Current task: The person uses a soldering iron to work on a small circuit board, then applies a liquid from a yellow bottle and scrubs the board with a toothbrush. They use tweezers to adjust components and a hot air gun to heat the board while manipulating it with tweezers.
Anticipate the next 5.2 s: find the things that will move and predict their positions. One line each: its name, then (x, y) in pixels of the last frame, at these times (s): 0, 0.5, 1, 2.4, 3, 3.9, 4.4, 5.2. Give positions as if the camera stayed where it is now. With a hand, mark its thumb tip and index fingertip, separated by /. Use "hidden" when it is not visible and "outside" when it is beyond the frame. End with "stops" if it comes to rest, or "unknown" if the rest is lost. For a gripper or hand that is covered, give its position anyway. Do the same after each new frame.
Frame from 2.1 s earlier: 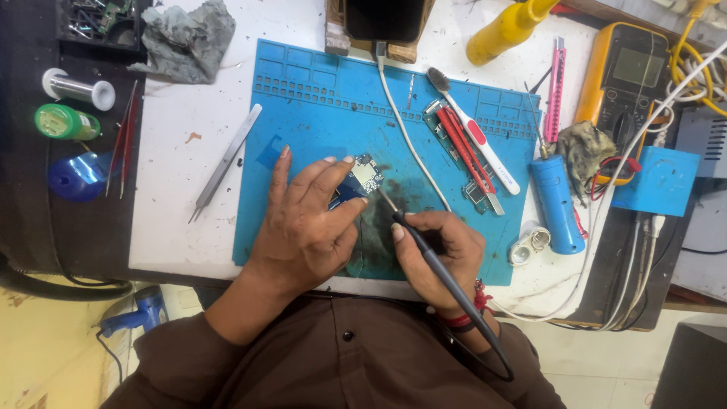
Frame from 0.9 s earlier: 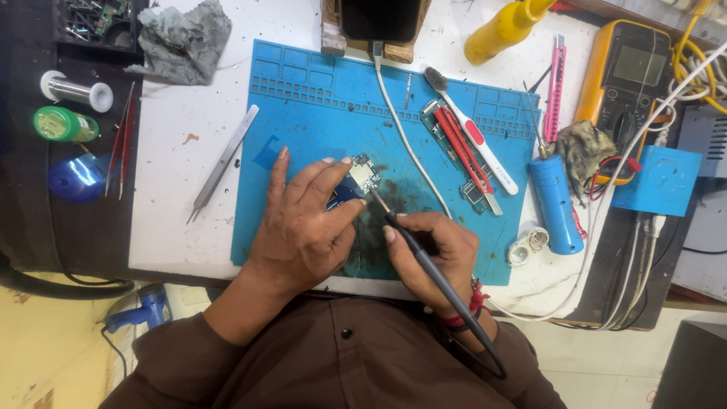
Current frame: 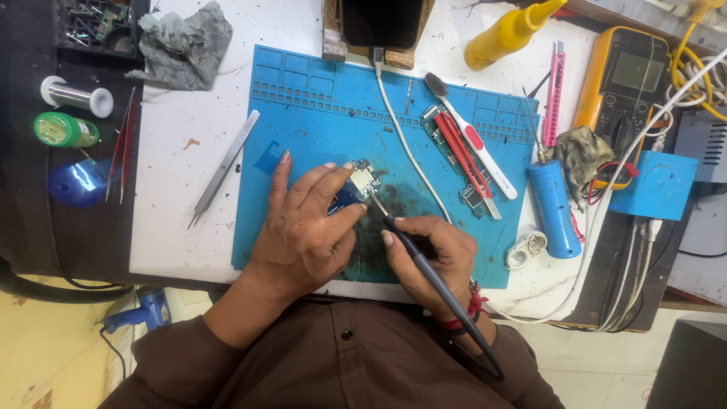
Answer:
black-handled soldering iron: (428, 270) (429, 270) (428, 270) (428, 272) (427, 273) (428, 269) (438, 274) (456, 281)
left hand: (353, 227)/(360, 209) (351, 224)/(360, 207) (353, 225)/(360, 209) (347, 217)/(347, 200) (351, 218)/(348, 206) (351, 219)/(348, 209) (351, 219)/(348, 209) (345, 261)/(334, 220)
right hand: (389, 235)/(397, 222) (390, 232)/(399, 221) (390, 231)/(399, 220) (389, 235)/(399, 224) (386, 234)/(395, 222) (387, 232)/(396, 219) (398, 233)/(407, 224) (418, 228)/(427, 227)

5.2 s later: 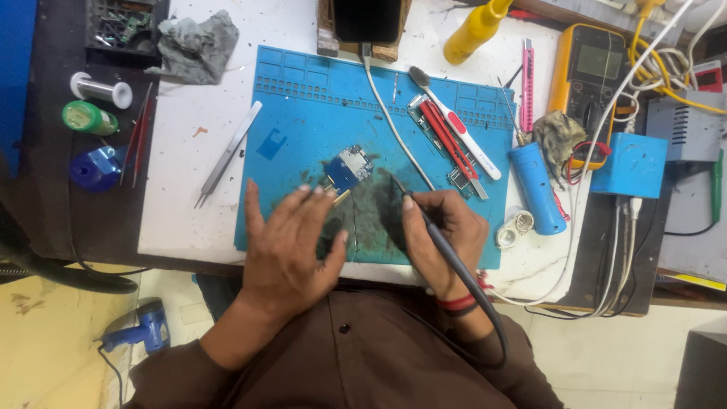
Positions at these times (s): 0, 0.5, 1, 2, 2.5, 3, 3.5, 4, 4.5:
black-handled soldering iron: (445, 248) (444, 274) (436, 255) (407, 248) (402, 247) stops
small blue circuit board: (342, 176) (351, 200) (344, 199) (343, 193) stops
left hand: (341, 232)/(330, 191) (352, 198)/(362, 149) (336, 184)/(327, 147) (331, 188)/(325, 152) stops
right hand: (408, 199)/(417, 199) (409, 231)/(422, 225) (403, 212)/(414, 206) (364, 215)/(373, 206) stops

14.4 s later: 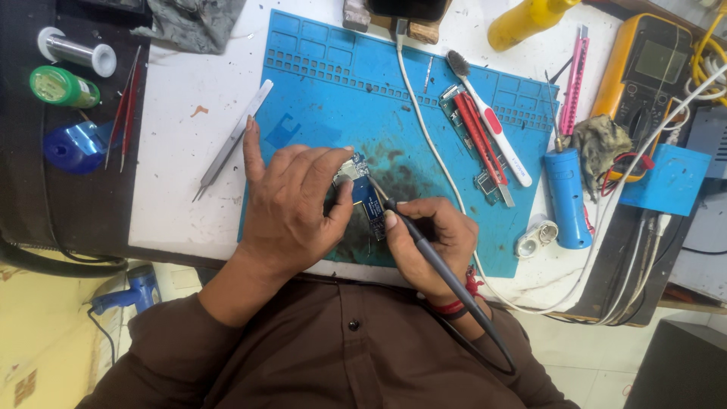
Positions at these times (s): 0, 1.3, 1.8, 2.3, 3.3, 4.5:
black-handled soldering iron: (432, 256) (432, 255) (435, 255) (433, 255) (434, 255) (446, 260)

